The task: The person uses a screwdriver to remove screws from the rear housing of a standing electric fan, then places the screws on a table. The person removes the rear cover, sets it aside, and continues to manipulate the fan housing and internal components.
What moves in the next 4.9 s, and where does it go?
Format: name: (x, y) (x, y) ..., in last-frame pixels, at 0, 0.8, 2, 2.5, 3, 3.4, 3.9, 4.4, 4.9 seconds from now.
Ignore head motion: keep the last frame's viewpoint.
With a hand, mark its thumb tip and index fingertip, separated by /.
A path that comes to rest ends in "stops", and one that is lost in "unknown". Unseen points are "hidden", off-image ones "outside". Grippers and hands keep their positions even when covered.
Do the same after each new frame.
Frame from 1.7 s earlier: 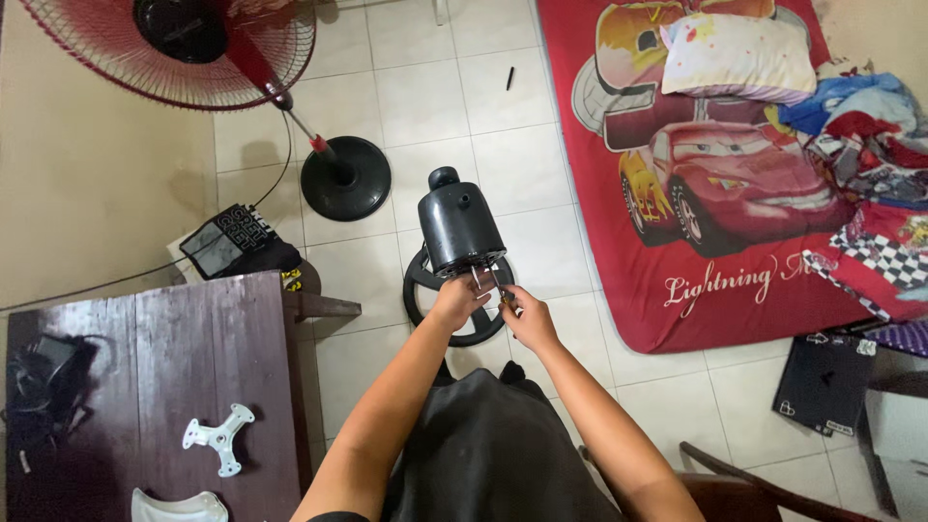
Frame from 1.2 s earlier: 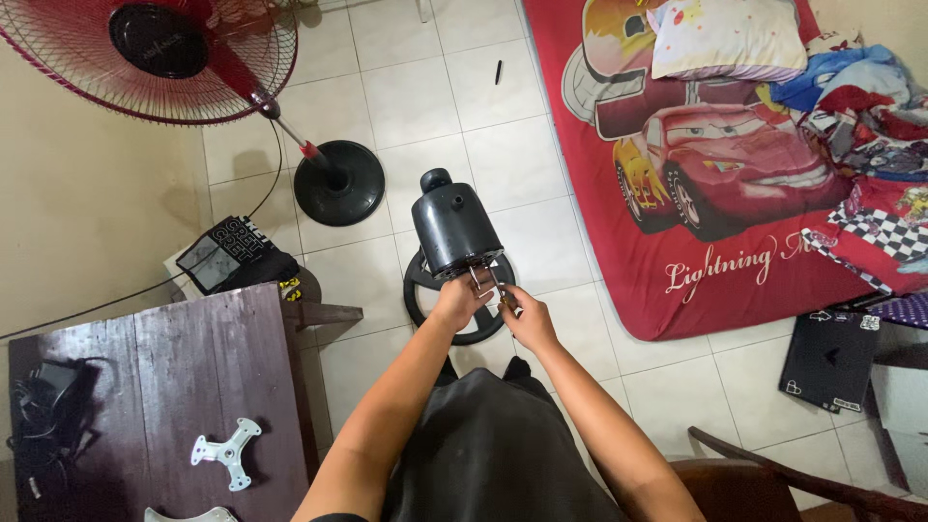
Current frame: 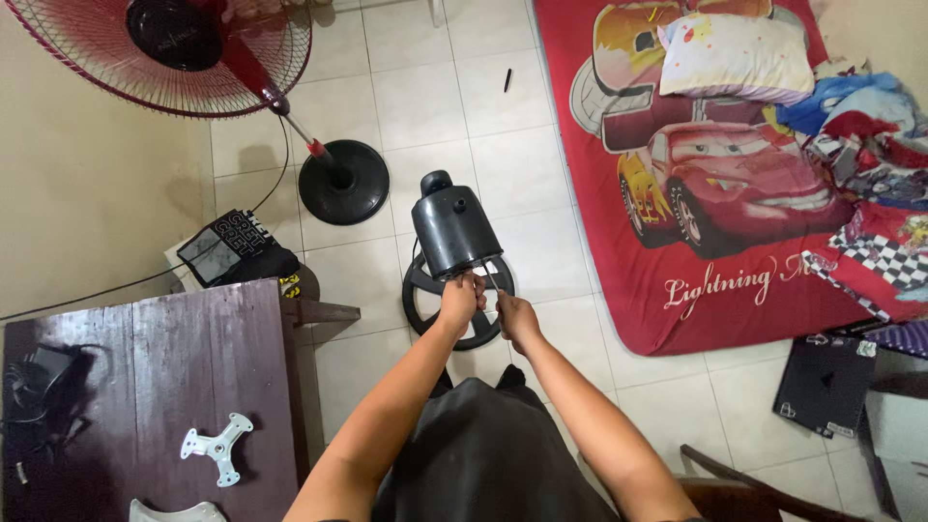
right hand: (501, 291)/(499, 312) (503, 295)/(502, 303) (488, 305)/(492, 308) (509, 302)/(502, 315) (497, 307)/(507, 309) (498, 305)/(496, 311) (499, 298)/(504, 313) (495, 294)/(497, 298) (505, 297)/(497, 308)

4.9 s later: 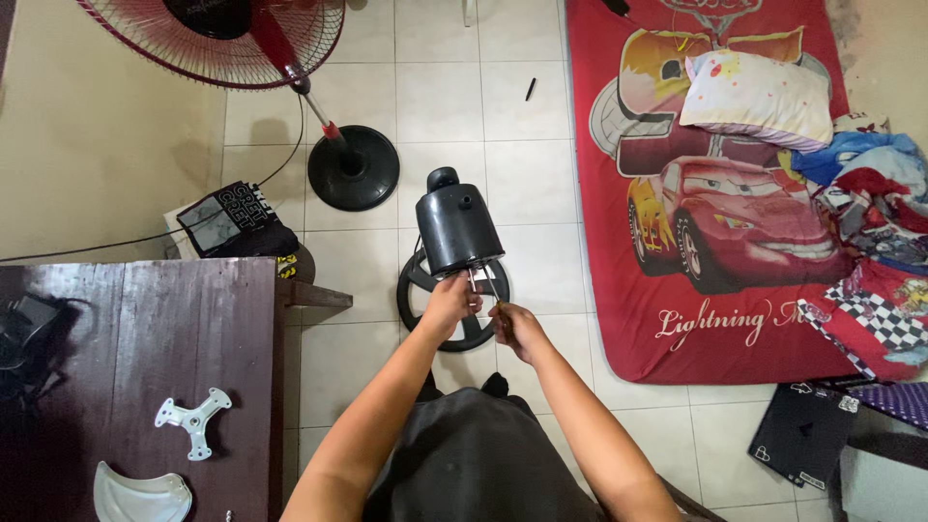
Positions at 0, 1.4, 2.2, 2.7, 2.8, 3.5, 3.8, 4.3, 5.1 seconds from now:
right hand: (504, 306)/(494, 316) (488, 309)/(495, 307) (490, 310)/(500, 312) (498, 298)/(492, 305) (502, 301)/(499, 305) (498, 306)/(503, 308) (504, 301)/(502, 302) (500, 306)/(508, 304) (503, 315)/(513, 308)

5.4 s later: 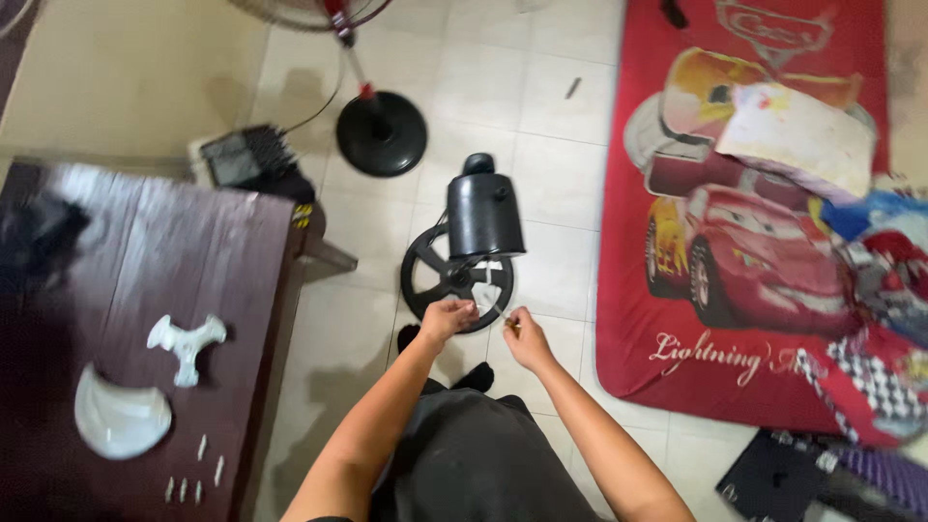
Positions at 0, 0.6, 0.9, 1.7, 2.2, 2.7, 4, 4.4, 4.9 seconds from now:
yellow-handled screwdriver: (508, 319) (369, 380) (250, 424) (166, 503) (125, 506) (117, 506) (420, 358) (441, 358) (439, 330)
black standing fan with bare motor housing: (483, 216) (483, 216) (483, 216) (483, 216) (483, 216) (483, 216) (483, 216) (460, 259) (466, 250)
small metal screw: hidden (369, 381) (260, 432) (187, 499) outside hidden hidden hidden hidden
left hand: (472, 304)/(475, 304) (372, 385)/(379, 381) (259, 439)/(268, 436) (190, 503)/(195, 498) outside outside/(129, 521) (370, 359)/(376, 344) (408, 315)/(433, 269) (424, 294)/(449, 254)
right hand: (505, 326)/(511, 319) (356, 396)/(359, 387) (247, 451)/(244, 442) (165, 512)/(159, 508) (135, 505)/(124, 504) (122, 503)/(113, 503) (420, 371)/(416, 361) (432, 368)/(440, 355) (434, 342)/(443, 320)

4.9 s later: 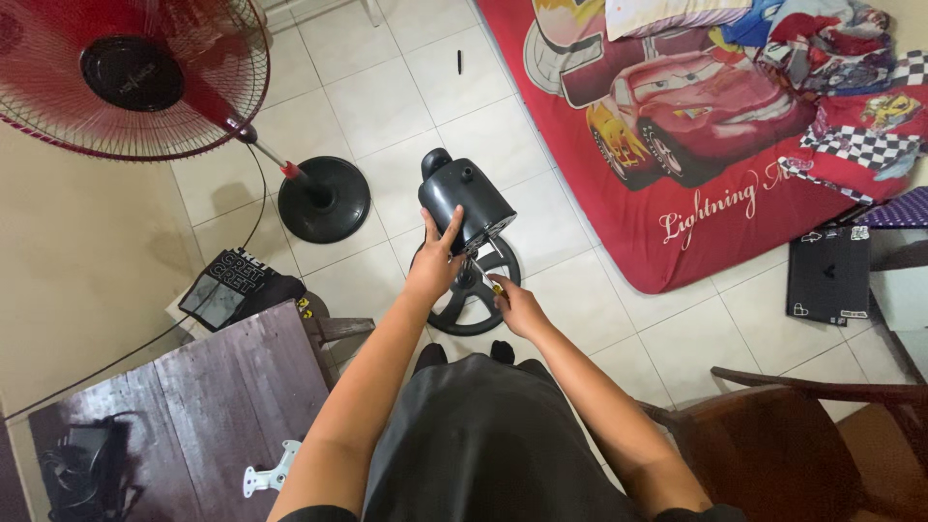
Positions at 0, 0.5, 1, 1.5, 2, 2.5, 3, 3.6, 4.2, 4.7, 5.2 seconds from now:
left hand: (461, 261)/(461, 207) (461, 257)/(460, 206) (460, 256)/(460, 205) (463, 258)/(463, 207) (458, 257)/(456, 204) (455, 256)/(455, 206) (453, 259)/(454, 208) (452, 257)/(453, 206) (452, 258)/(455, 207) (454, 259)/(448, 204) (442, 262)/(432, 219)
right hand: (496, 298)/(490, 275) (491, 295)/(484, 273) (488, 298)/(486, 276) (486, 277)/(488, 298) (489, 282)/(497, 292) (490, 286)/(492, 287) (489, 292)/(486, 296) (490, 287)/(485, 297) (481, 290)/(492, 288) (489, 289)/(490, 288) (494, 290)/(483, 300)

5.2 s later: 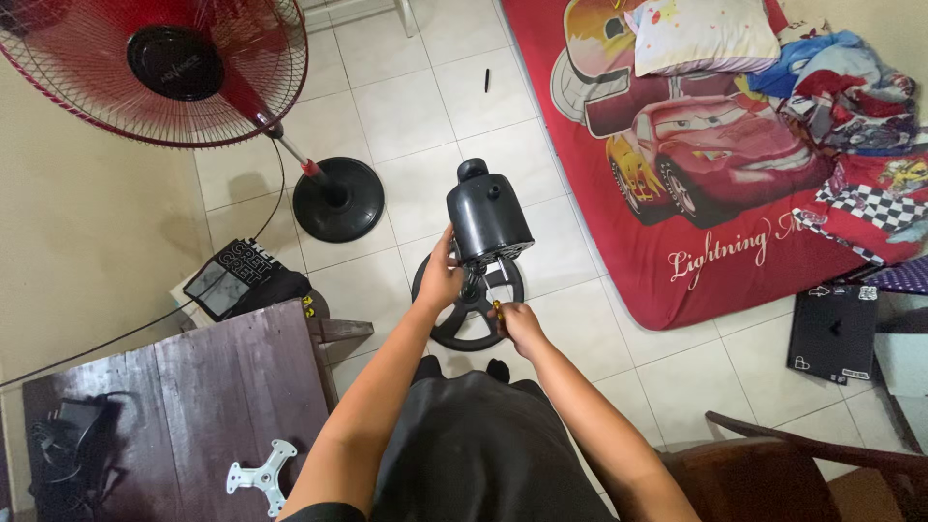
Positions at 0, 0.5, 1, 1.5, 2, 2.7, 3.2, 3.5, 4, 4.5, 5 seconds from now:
left hand: (455, 273)/(449, 230) (466, 276)/(466, 259) (470, 277)/(472, 262) (466, 268)/(469, 265) (468, 271)/(469, 268) (463, 273)/(475, 269) (464, 272)/(473, 271) (467, 272)/(474, 269) (470, 273)/(474, 272) (474, 274)/(477, 276) (459, 310)/(463, 312)
right hand: (502, 306)/(490, 314) (496, 307)/(490, 315) (491, 307)/(495, 314) (494, 304)/(488, 312) (497, 304)/(488, 313) (494, 305)/(487, 314) (482, 312)/(489, 312) (492, 302)/(480, 315) (483, 311)/(496, 314) (492, 317)/(506, 318) (499, 327)/(500, 326)

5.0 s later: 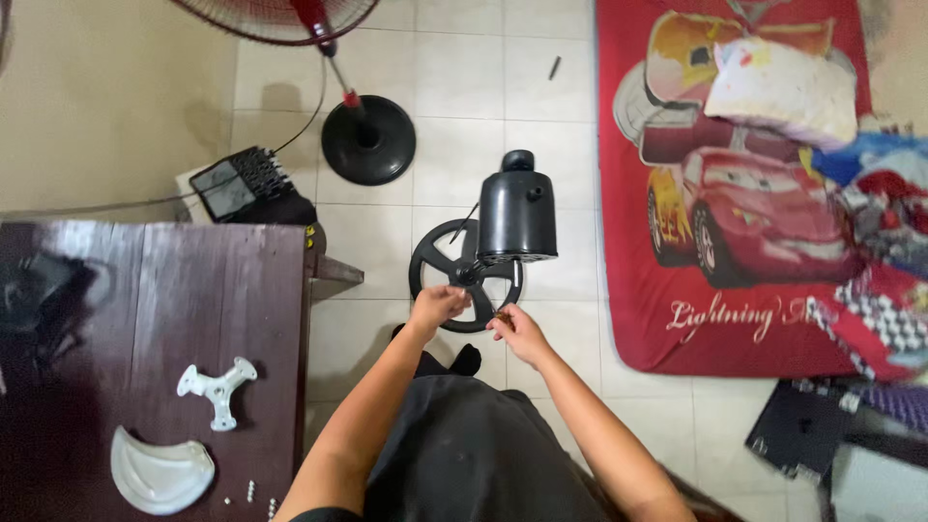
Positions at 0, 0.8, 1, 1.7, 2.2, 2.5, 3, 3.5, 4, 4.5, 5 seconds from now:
yellow-handled screwdriver: (500, 316) (304, 428) (262, 464) outside outside (144, 519) outside outside (191, 475) (313, 445) (420, 393)
small metal screw: (465, 296) (312, 439) (275, 475) outside (215, 520) outside outside outside hidden hidden hidden
left hand: (462, 292)/(465, 295) (317, 444)/(321, 443) (274, 481)/(280, 476) outside outside/(215, 511) outside outside outside outside (297, 473)/(300, 457) (382, 401)/(387, 391)
right hand: (495, 323)/(496, 321) (309, 450)/(311, 444) (269, 484)/(268, 479) outside outside (151, 518)/(143, 516) outside/(141, 521) outside/(140, 521) (197, 481)/(198, 473) (317, 458)/(315, 447) (419, 406)/(418, 392)

